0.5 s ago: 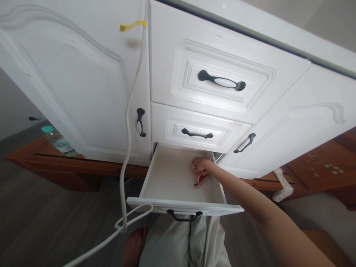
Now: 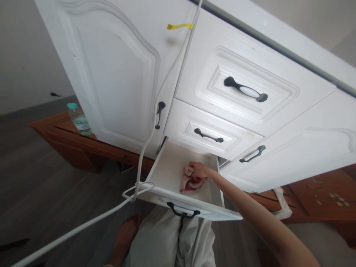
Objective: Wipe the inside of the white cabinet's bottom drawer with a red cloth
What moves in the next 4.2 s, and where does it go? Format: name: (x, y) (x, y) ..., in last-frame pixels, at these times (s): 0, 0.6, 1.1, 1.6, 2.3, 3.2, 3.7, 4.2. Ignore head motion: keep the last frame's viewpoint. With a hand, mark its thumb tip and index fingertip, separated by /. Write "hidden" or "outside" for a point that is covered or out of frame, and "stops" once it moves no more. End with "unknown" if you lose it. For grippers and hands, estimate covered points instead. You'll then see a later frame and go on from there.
red and pink cloth: (191, 180) (163, 165) (162, 182) (210, 198) (172, 148) (204, 173) (195, 184) (166, 155)
right hand: (194, 178)/(189, 171) (163, 163)/(163, 159) (163, 189)/(164, 187) (215, 203)/(209, 206) (173, 152)/(169, 148) (202, 171)/(201, 166) (196, 184)/(195, 185) (164, 158)/(163, 152)

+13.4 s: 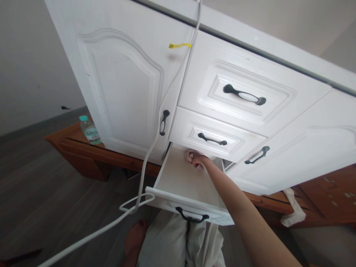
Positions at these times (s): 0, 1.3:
red and pink cloth: (193, 158) (229, 182)
right hand: (195, 166)/(191, 162) (242, 193)/(233, 181)

